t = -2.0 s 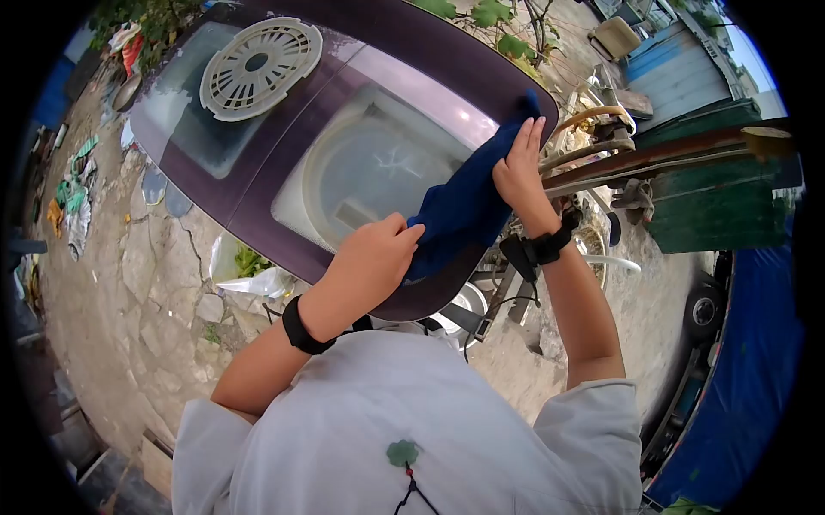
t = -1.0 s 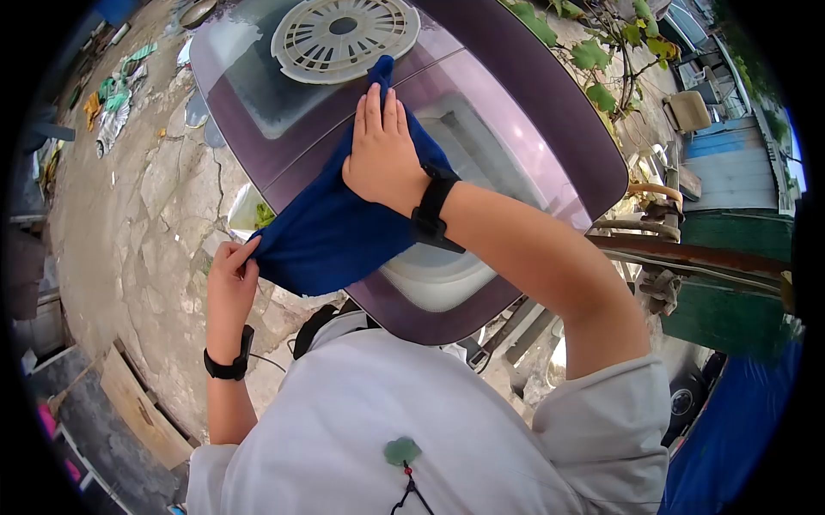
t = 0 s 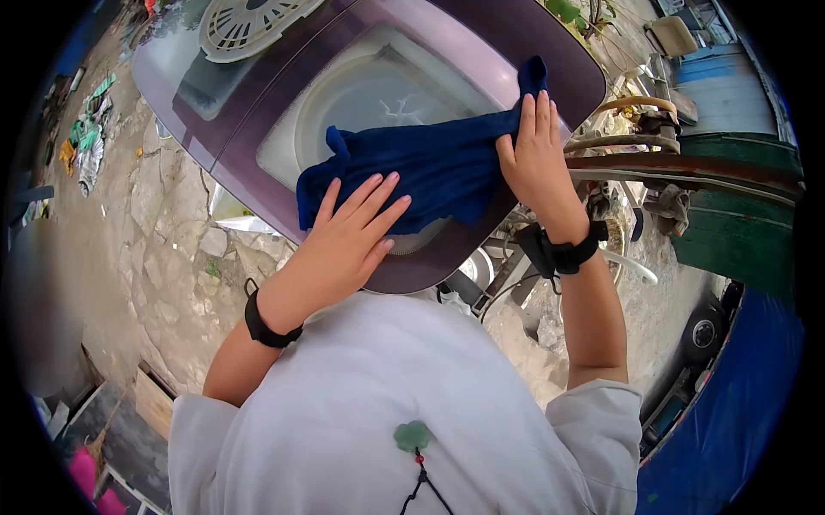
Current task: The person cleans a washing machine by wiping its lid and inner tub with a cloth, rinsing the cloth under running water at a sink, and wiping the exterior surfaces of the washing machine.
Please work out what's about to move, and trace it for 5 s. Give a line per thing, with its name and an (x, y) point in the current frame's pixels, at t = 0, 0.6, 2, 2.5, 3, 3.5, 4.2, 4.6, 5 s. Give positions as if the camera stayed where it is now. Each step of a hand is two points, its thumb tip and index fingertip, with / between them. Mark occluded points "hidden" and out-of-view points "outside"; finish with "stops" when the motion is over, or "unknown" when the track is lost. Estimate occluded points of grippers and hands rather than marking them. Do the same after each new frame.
dark blue cloth: (425, 165) (278, 194) (489, 200) (533, 172) (474, 219) (457, 232) (439, 254) (449, 244) (471, 226)
left hand: (385, 241)/(406, 197) (245, 181)/(237, 155) (461, 283)/(491, 237) (491, 255)/(511, 206) (419, 291)/(440, 240) (404, 305)/(418, 257) (377, 317)/(396, 276) unknown
right hand: (508, 136)/(529, 99) (302, 170)/(304, 120) (549, 151)/(543, 151) (594, 117)/(582, 94) (527, 175)/(522, 161) (520, 203)/(517, 181) (509, 208)/(525, 184) (502, 225)/(519, 201) (507, 200)/(531, 181)

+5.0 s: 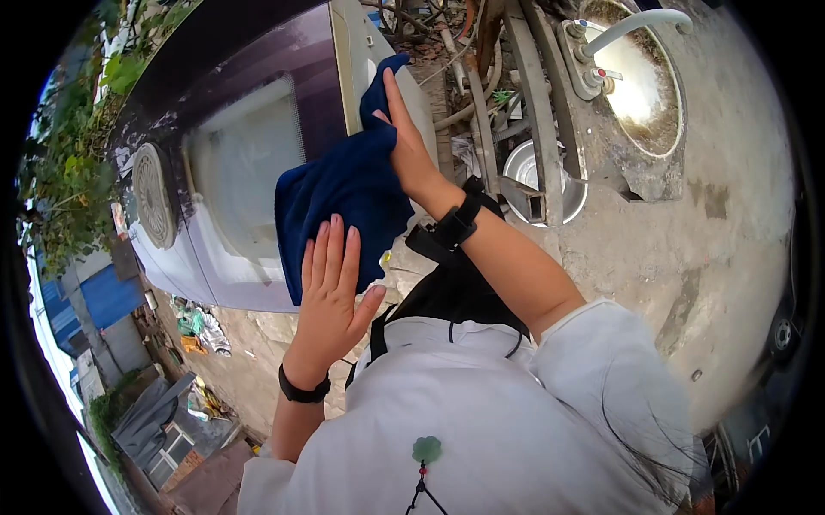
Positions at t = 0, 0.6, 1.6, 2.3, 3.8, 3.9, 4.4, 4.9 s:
dark blue cloth: (351, 187) (352, 203) (375, 200) (386, 280) (412, 150) (415, 175) (425, 178) (420, 218)
left hand: (377, 289)/(351, 230) (378, 288)/(352, 237) (389, 293)/(381, 255) (384, 291)/(378, 279) (438, 206)/(422, 194) (441, 208)/(425, 196) (437, 232)/(429, 216) (420, 250)/(414, 240)
right hand: (380, 116)/(387, 70) (364, 155)/(363, 104) (391, 125)/(398, 89) (388, 222)/(390, 177) (405, 73)/(405, 63) (418, 106)/(417, 104) (416, 114)/(417, 105) (419, 174)/(421, 157)

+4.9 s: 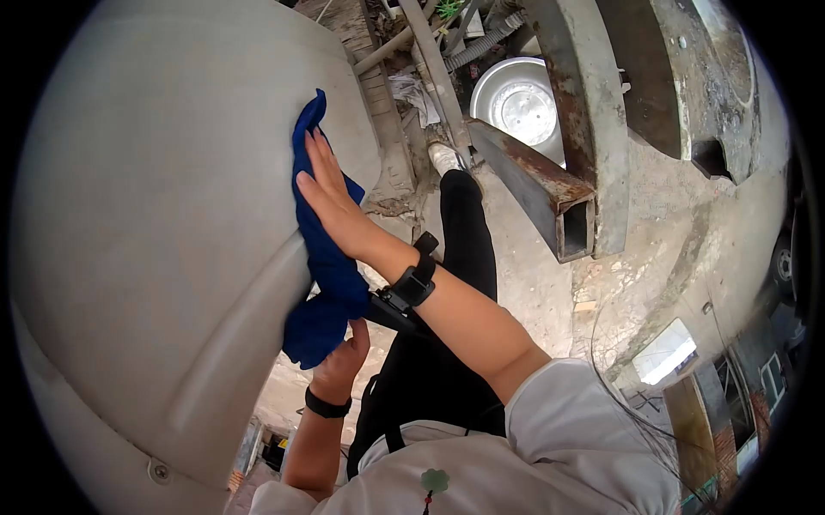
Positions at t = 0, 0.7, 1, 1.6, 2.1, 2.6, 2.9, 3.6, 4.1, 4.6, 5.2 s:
dark blue cloth: (327, 257) (363, 201) (343, 190) (281, 478) (218, 468) (182, 406) (174, 412) (140, 405) (145, 377) (155, 377) (143, 358)
left hand: (348, 307)/(330, 296) (360, 257)/(357, 233) (365, 262)/(359, 241) (248, 435)/(210, 477) (203, 423)/(176, 410) (169, 421)/(154, 402) (155, 416)/(143, 394) (136, 411)/(128, 393) (137, 377)/(128, 363) (126, 371)/(120, 355) (120, 351)/(115, 335)
right hand: (299, 175)/(307, 134) (358, 107)/(358, 113) (312, 85)/(307, 63) (361, 498)/(236, 482) (218, 514)/outside (225, 408)/(206, 400) (208, 420)/(190, 412) (176, 412)/(150, 409) (171, 384)/(148, 381) (165, 383)/(148, 374) (160, 368)/(146, 367)

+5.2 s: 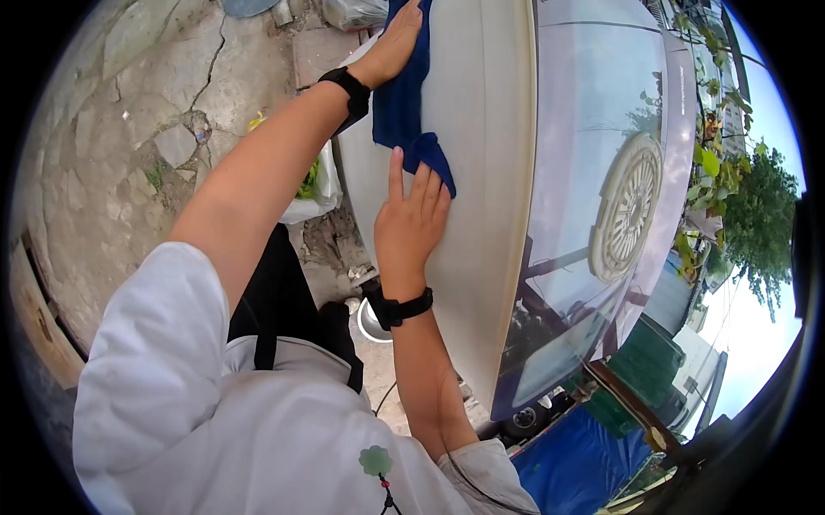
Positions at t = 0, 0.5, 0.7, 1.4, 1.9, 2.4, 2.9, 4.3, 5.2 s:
dark blue cloth: (401, 109) (399, 253) (406, 298) (358, 109) (371, 239) (372, 248) (351, 129) (442, 347) (415, 322)
right hand: (401, 196)/(409, 152) (408, 326)/(410, 305) (421, 355)/(420, 337) (353, 170)/(355, 143) (370, 267)/(374, 249) (371, 277)/(374, 262) (353, 186)/(354, 167) (471, 385)/(477, 400) (433, 328)/(445, 327)

